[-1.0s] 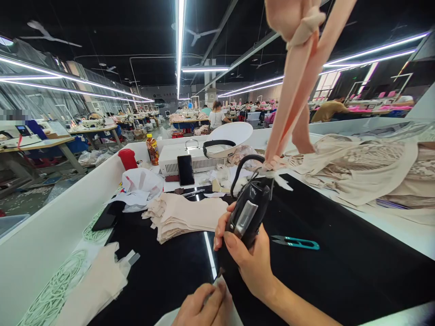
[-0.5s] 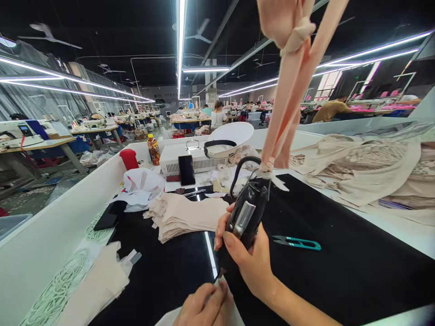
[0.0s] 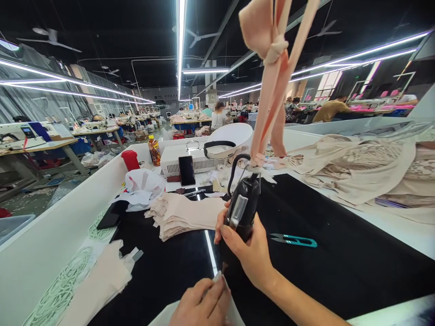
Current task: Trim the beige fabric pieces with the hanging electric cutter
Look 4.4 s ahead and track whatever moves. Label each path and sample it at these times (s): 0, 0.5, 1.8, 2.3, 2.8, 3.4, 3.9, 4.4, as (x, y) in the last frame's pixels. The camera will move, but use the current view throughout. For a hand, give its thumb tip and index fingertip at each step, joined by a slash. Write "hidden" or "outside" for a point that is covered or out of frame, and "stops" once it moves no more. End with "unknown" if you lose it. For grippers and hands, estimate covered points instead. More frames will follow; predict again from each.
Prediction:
black electric cutter: (240, 216) (275, 231) (265, 227) (263, 232) (265, 233) (271, 237) (276, 236) (276, 237)
right hand: (216, 223)/(227, 217) (246, 240)/(252, 224) (236, 237)/(246, 227) (236, 238)/(247, 232) (237, 239)/(247, 231) (240, 245)/(248, 237) (248, 244)/(254, 231) (253, 246)/(255, 231)

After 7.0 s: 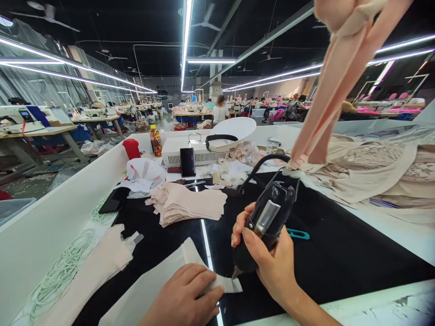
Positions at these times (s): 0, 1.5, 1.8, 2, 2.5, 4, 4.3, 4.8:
black electric cutter: (265, 221) (265, 203) (258, 200) (257, 202) (247, 204) (248, 226) (245, 229) (260, 214)
beige fabric piece: (167, 284) (196, 277) (205, 279) (207, 283) (204, 279) (191, 297) (190, 301) (196, 297)
left hand: (220, 299)/(222, 292) (196, 287)/(202, 279) (212, 285)/(210, 291) (213, 278)/(222, 264) (219, 302)/(218, 267) (212, 301)/(234, 246) (214, 303)/(236, 244) (195, 287)/(201, 286)
right hand: (243, 224)/(247, 214) (241, 205)/(249, 202) (238, 202)/(245, 201) (236, 205)/(244, 203) (230, 208)/(237, 203) (221, 231)/(230, 218) (218, 238)/(227, 228) (232, 218)/(242, 215)

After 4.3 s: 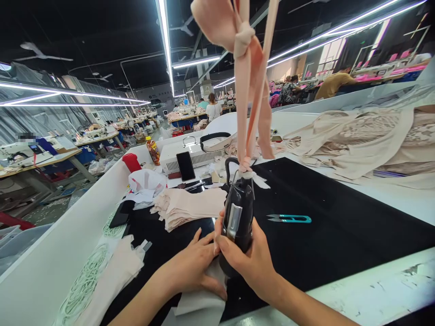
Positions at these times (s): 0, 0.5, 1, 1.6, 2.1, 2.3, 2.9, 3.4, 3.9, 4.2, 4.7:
black electric cutter: (237, 223) (249, 207) (246, 214) (258, 226) (241, 203) (223, 197) (215, 199) (220, 202) (218, 203) (223, 206) (222, 206)
beige fabric piece: (203, 299) (208, 294) (206, 284) (210, 288) (208, 282) (208, 279) (209, 280) (208, 283) (208, 284) stops
left hand: (226, 298)/(240, 239) (206, 285)/(212, 284) (196, 288)/(212, 293) (205, 260)/(212, 256) (205, 260)/(211, 257) (205, 262)/(211, 256) (202, 260)/(211, 255) (203, 266)/(211, 261) (203, 270)/(211, 264) (201, 275)/(212, 270) (201, 276)/(212, 270)
right hand: (213, 235)/(220, 225) (224, 215)/(234, 210) (222, 219)/(231, 207) (237, 233)/(240, 218) (222, 208)/(227, 198) (205, 202)/(214, 194) (197, 204)/(205, 196) (201, 205)/(210, 196) (199, 208)/(209, 200) (204, 210)/(213, 201) (202, 212)/(211, 204)

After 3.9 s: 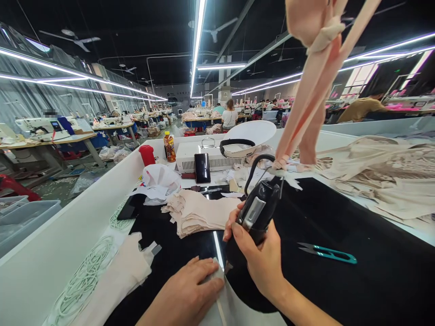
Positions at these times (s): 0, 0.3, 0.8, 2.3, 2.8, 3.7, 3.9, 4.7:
black electric cutter: (254, 219) (263, 225) (262, 225) (299, 253) (251, 231) (300, 246) (308, 254) (284, 245)
beige fabric piece: (221, 311) (222, 313) (221, 313) (213, 306) (212, 303) (197, 305) stops
left hand: (217, 291)/(225, 285) (212, 296)/(225, 292) (212, 297)/(226, 292) (224, 305)/(232, 302) (223, 308)/(232, 300) (242, 315)/(245, 307) (241, 318)/(244, 308) (230, 316)/(245, 309)
right hand: (229, 220)/(241, 213) (240, 225)/(248, 215) (238, 227)/(246, 218) (271, 255)/(285, 245) (236, 230)/(243, 220) (273, 247)/(288, 239) (279, 257)/(297, 251) (261, 246)/(275, 242)

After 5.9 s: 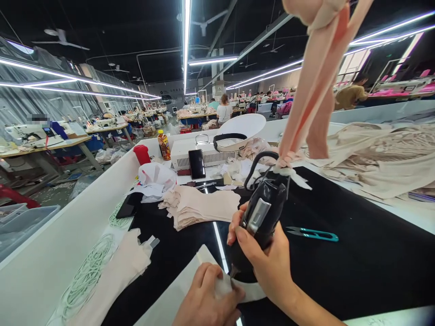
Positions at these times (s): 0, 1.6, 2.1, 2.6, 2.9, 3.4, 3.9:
black electric cutter: (259, 223) (334, 204) stops
beige fabric piece: (190, 293) (224, 272) (225, 271) (208, 269) (189, 236) (204, 202) (206, 206)
beige fabric piece: hidden (126, 258) (126, 258) (126, 258) (126, 258) (126, 258) (109, 287)
left hand: (228, 301)/(240, 291) (213, 255)/(217, 262) (226, 275)/(218, 255) unknown

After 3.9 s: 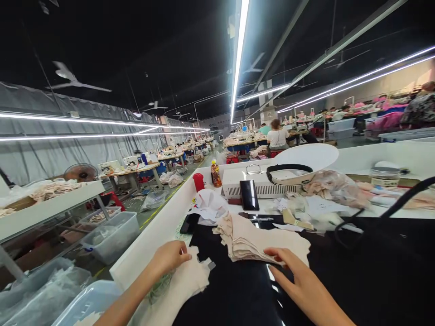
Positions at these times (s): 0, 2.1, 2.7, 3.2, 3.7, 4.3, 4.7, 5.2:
black electric cutter: (415, 272) (415, 272) (415, 272) (415, 272) (415, 272) (415, 272) (378, 238) (400, 301)
beige fabric piece: (173, 290) outside hidden outside outside outside outside outside

